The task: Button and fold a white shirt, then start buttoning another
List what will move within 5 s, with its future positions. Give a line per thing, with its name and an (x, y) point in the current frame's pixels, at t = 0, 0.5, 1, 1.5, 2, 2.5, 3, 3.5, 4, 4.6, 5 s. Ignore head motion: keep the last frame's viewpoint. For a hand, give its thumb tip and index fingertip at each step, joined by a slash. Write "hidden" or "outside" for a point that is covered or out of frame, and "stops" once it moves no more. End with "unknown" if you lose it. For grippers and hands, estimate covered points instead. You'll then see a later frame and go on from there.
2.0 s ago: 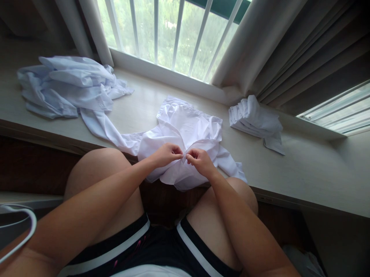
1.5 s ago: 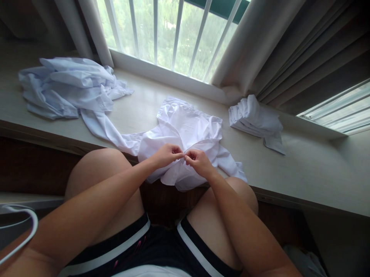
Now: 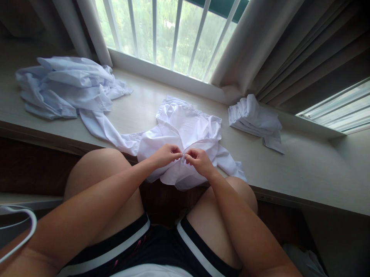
left hand: (184, 156)/(180, 158) (184, 154)/(181, 157) (182, 152)/(180, 156) (182, 157)/(178, 159) (180, 153)/(174, 157) (176, 159)/(170, 162) (178, 146)/(176, 150) (178, 149)/(176, 148) (177, 150)/(166, 151) (173, 146)/(173, 145) (183, 149)/(181, 147)
right hand: (184, 156)/(186, 161) (185, 153)/(185, 156) (183, 157)/(184, 158) (183, 157)/(183, 159) (184, 158)/(187, 161) (183, 165)/(187, 167) (188, 154)/(187, 149) (194, 154)/(190, 152) (193, 150)/(201, 146) (194, 145)/(194, 148) (190, 146)/(189, 148)

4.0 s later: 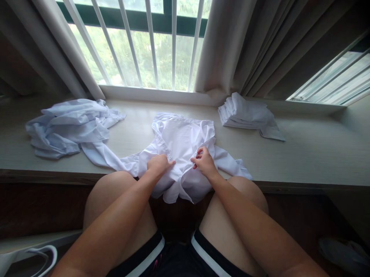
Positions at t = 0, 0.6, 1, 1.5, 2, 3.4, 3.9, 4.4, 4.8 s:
left hand: (175, 162)/(166, 165) (171, 159)/(170, 158) (179, 160)/(178, 159) (184, 160)/(181, 159) (182, 158)/(180, 161) stops
right hand: (191, 159)/(197, 153) (190, 155)/(191, 156) (185, 157)/(186, 159) (185, 158)/(185, 161) (184, 159)/(184, 162) (206, 176)/(200, 179) unknown

